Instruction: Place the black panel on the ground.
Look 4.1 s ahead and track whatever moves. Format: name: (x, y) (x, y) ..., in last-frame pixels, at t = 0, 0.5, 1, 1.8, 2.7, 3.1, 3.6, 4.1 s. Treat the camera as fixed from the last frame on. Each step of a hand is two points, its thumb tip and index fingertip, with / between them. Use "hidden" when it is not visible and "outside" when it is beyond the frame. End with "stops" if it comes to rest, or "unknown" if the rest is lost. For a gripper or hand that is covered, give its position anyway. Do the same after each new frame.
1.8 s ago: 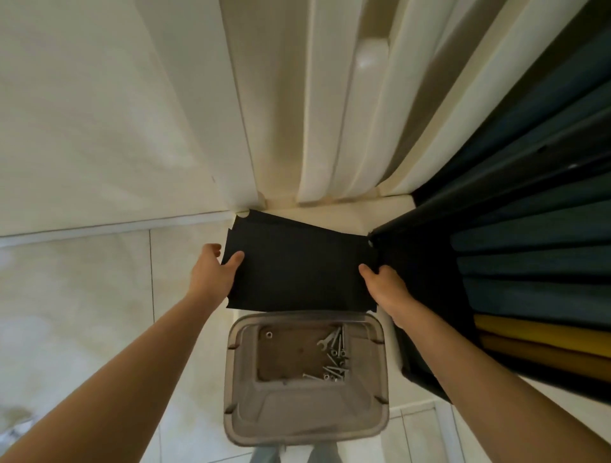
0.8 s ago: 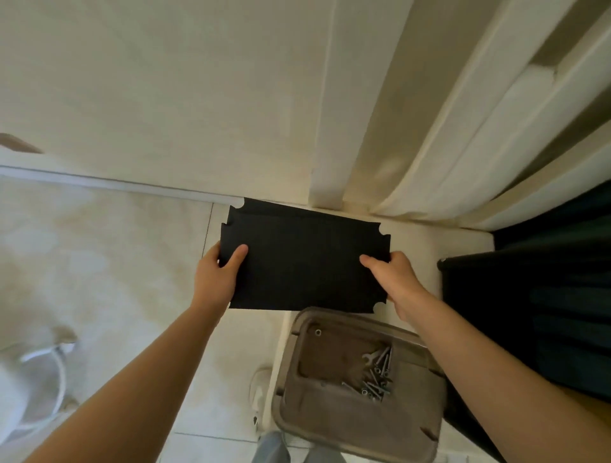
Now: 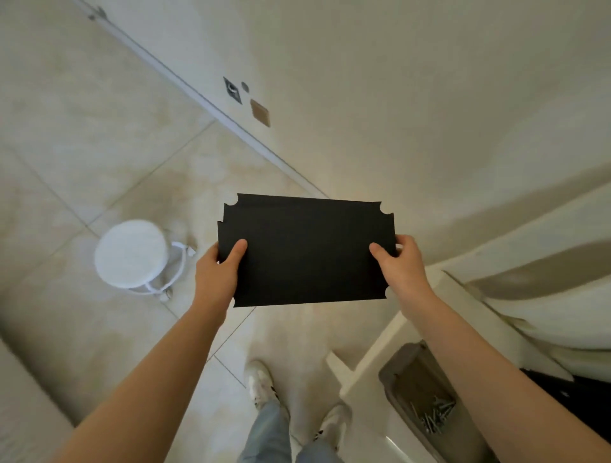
stack of black notched panels: (307, 250) (67, 250) outside outside outside outside outside outside
left hand: (239, 239)/(237, 237) outside outside outside outside outside outside outside
right hand: (373, 240)/(386, 234) (186, 206)/(213, 193) outside outside outside outside outside outside

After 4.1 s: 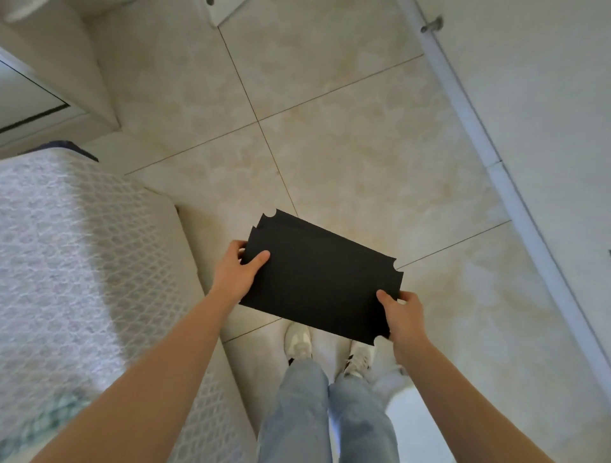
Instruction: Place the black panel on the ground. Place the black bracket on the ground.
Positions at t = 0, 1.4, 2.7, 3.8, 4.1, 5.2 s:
stack of black notched panels: (320, 279) (299, 261) (313, 267) (313, 267) (313, 267) hidden
left hand: (266, 247)/(251, 241) (280, 237)/(276, 233) (375, 219)/(374, 204) outside outside unknown
right hand: (380, 290)/(392, 292) (319, 283)/(326, 285) (421, 249)/(423, 238) outside outside unknown

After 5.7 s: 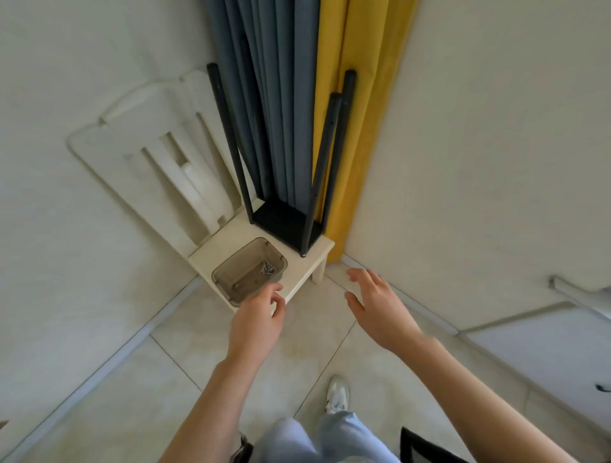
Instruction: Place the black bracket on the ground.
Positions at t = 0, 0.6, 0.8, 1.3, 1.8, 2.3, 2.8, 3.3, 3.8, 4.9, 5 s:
black four-legged bracket frame: (286, 221) (286, 221) (286, 221) (282, 215) (281, 217) (289, 222) (282, 211) (283, 199) (259, 247) outside outside
left hand: (280, 299)/(281, 286) (313, 191)/(304, 173) (316, 174)/(307, 156) (333, 161)/(323, 144) (320, 161)/(319, 149) (301, 159)/(297, 148) (278, 131)/(267, 125) (268, 46)/(259, 22) (211, 85)/(200, 43) outside outside
right hand: (347, 290)/(349, 270) (362, 174)/(360, 162) (355, 153)/(354, 143) (345, 139)/(347, 123) (333, 133)/(335, 123) (322, 136)/(320, 133) (310, 104)/(306, 95) (314, 10)/outside (263, 21)/outside outside outside

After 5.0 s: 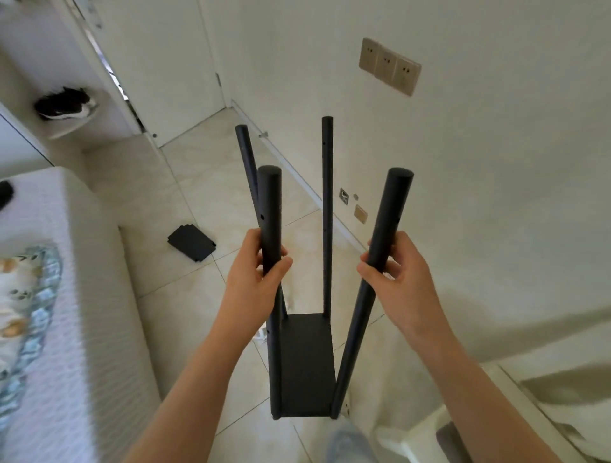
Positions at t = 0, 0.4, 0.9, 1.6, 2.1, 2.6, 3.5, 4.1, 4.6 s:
black four-legged bracket frame: (305, 355) (314, 310) (311, 263) (279, 223) (255, 209) (237, 206) (229, 214) stops
left hand: (289, 257)/(282, 240) (293, 194)/(281, 182) (279, 147)/(267, 135) (238, 110)/(229, 100) (211, 107)/(203, 103) (188, 123)/(183, 120) (192, 162)/(191, 158) (195, 170)/(192, 166) (201, 179)/(198, 176)
right hand: (354, 262)/(368, 244) (343, 184)/(346, 168) (318, 131)/(317, 113) (270, 93)/(267, 87) (240, 91)/(238, 87) (219, 111)/(215, 106) (220, 148)/(215, 143) (221, 154)/(216, 148) (227, 168)/(223, 164)

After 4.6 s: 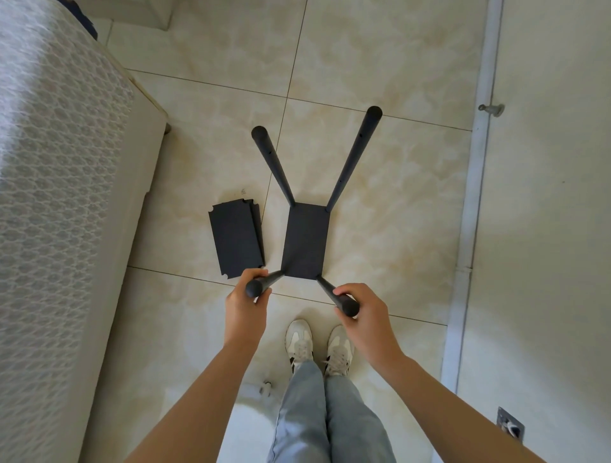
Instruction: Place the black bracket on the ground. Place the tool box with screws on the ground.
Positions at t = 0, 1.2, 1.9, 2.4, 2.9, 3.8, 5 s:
black four-legged bracket frame: (306, 240) (304, 215) stops
left hand: (265, 288)/(266, 275) (510, 294)/(512, 265) outside unknown
right hand: (339, 310)/(336, 295) outside outside unknown

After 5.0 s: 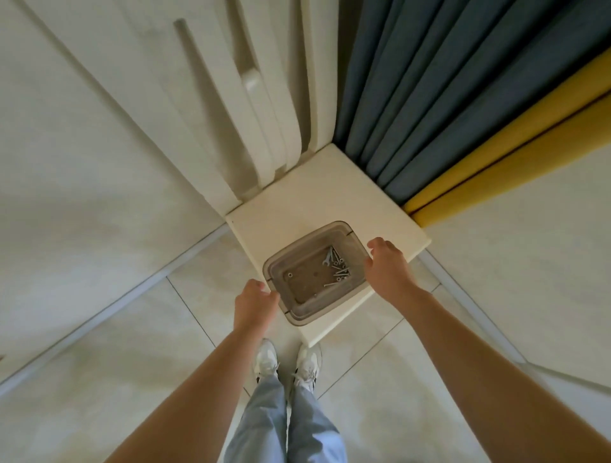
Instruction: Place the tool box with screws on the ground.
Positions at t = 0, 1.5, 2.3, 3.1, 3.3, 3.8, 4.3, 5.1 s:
translucent plastic box with screws: (317, 273) (296, 284) outside outside outside outside outside outside
left hand: (270, 292)/(263, 287) (248, 308)/(234, 289) outside outside outside outside outside outside
right hand: (367, 255)/(369, 246) (350, 260)/(350, 245) (64, 390)/(31, 375) outside outside outside outside outside

